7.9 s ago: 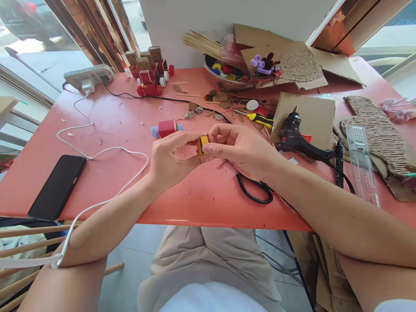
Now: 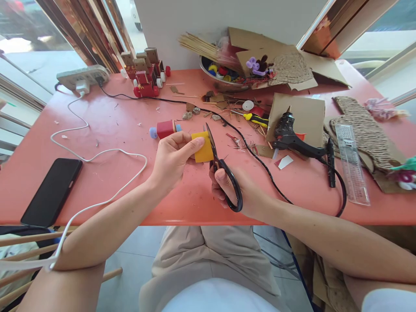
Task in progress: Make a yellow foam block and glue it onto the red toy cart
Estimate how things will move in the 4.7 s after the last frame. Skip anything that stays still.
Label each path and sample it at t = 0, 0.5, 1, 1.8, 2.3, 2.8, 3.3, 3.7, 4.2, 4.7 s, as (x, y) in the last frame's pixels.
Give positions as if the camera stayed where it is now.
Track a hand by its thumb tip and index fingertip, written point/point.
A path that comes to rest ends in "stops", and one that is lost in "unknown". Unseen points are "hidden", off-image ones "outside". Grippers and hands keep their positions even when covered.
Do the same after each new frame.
yellow-faced cardboard piece: (203, 147) (202, 145) (200, 143) (197, 138) (199, 139) (198, 139) (198, 138) (213, 154) (224, 137) (213, 145)
black-handled scissors: (218, 163) (226, 144) (228, 110) (219, 151) (217, 154) (217, 154) (223, 142) (223, 147) stops
left hand: (219, 139)/(192, 149) (217, 139)/(193, 145) (209, 126)/(196, 141) (200, 127)/(178, 132) (202, 129)/(180, 135) (201, 129)/(178, 135) (204, 132)/(190, 138) (223, 144)/(204, 155) (212, 149)/(201, 141) (199, 160)/(200, 146)
right hand: (215, 165)/(218, 183) (214, 147)/(220, 170) (192, 148)/(215, 140) (201, 163)/(223, 164) (196, 162)/(221, 170) (201, 164)/(215, 171) (221, 150)/(228, 145) (203, 160)/(200, 141) (210, 143)/(205, 131) (205, 153)/(200, 137)

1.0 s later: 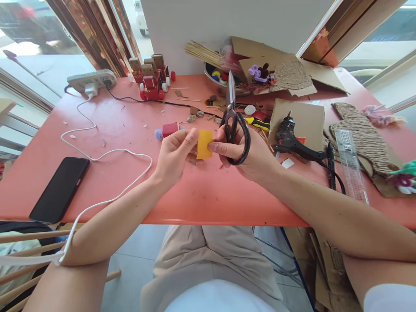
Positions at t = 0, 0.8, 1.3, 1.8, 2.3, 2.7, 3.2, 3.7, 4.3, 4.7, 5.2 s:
yellow-faced cardboard piece: (205, 144) (201, 139) (203, 141) (203, 141) (202, 140) (218, 155) (227, 139) (216, 147) (215, 152) (219, 151) (217, 155)
small folded yellow-faced cardboard piece: (195, 159) (195, 159) (195, 159) (195, 159) (195, 159) (195, 159) (195, 159) (199, 154) (207, 142) (211, 154) (210, 155)
black-handled scissors: (233, 114) (222, 153) (221, 155) (220, 155) (225, 145) (227, 149) stops
left hand: (214, 128)/(201, 143) (205, 129)/(183, 134) (206, 131)/(185, 137) (205, 131)/(183, 137) (209, 133)/(194, 140) (227, 145)/(208, 156) (216, 151)/(205, 143) (202, 162)/(204, 148) (216, 149)/(198, 133) (217, 150)/(210, 143) (218, 153)/(213, 151)
right hand: (198, 148)/(219, 142) (204, 163)/(225, 165) (201, 162)/(224, 171) (205, 164)/(218, 172) (223, 152)/(230, 148) (208, 161)/(204, 142) (214, 144)/(209, 133) (209, 154)/(204, 139) (208, 159)/(204, 146) (210, 155)/(203, 145) (211, 159)/(200, 152)

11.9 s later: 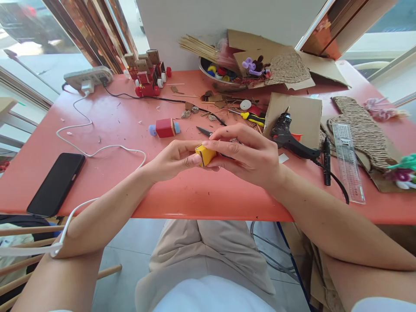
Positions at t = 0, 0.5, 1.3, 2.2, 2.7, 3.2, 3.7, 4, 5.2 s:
yellow-faced cardboard piece: (207, 155) (208, 145) (203, 146) (205, 145) (193, 135) (181, 127) (190, 134) (192, 136) (179, 120)
small folded yellow-faced cardboard piece: (199, 153) (201, 148) (199, 152) (186, 156) (179, 158) stops
black-handled scissors: (216, 136) (216, 136) (216, 136) (216, 136) (217, 139) (216, 118) (204, 150) (205, 152) (210, 147)
left hand: (209, 158)/(218, 164) (210, 136)/(211, 153) (207, 124)/(209, 153) (207, 148)/(209, 142) (201, 131)/(190, 133) (187, 121)/(176, 128) (196, 126)/(180, 139) (200, 126)/(180, 141) (193, 121)/(175, 120)
right hand: (207, 160)/(196, 152) (201, 154)/(196, 145) (195, 157)/(196, 152) (196, 142)/(202, 150) (224, 148)/(222, 144) (206, 147)/(217, 136) (207, 159)/(211, 166) (197, 158)/(211, 166) (201, 148)/(211, 163)

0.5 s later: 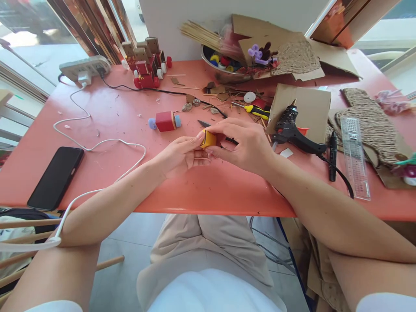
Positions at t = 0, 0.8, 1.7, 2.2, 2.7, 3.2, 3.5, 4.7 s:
yellow-faced cardboard piece: (210, 139) (205, 139) (207, 138) (194, 129) (182, 119) (192, 126) (194, 129) (180, 113)
small folded yellow-faced cardboard piece: (203, 141) (200, 145) (187, 150) (179, 152) stops
black-handled scissors: (218, 131) (218, 131) (218, 131) (219, 134) (220, 110) (206, 144) (207, 145) (212, 140)
left hand: (212, 129)/(212, 147) (209, 117)/(210, 147) (209, 142)/(211, 136) (202, 124)/(191, 127) (188, 114)/(177, 121) (197, 118)/(181, 132) (202, 118)/(181, 134) (195, 113)/(176, 112)
right hand: (203, 148)/(198, 139) (196, 151)/(198, 146) (197, 135)/(204, 144) (226, 143)/(224, 138) (209, 140)/(219, 130) (209, 153)/(212, 161) (199, 151)/(213, 160) (203, 141)/(213, 157)

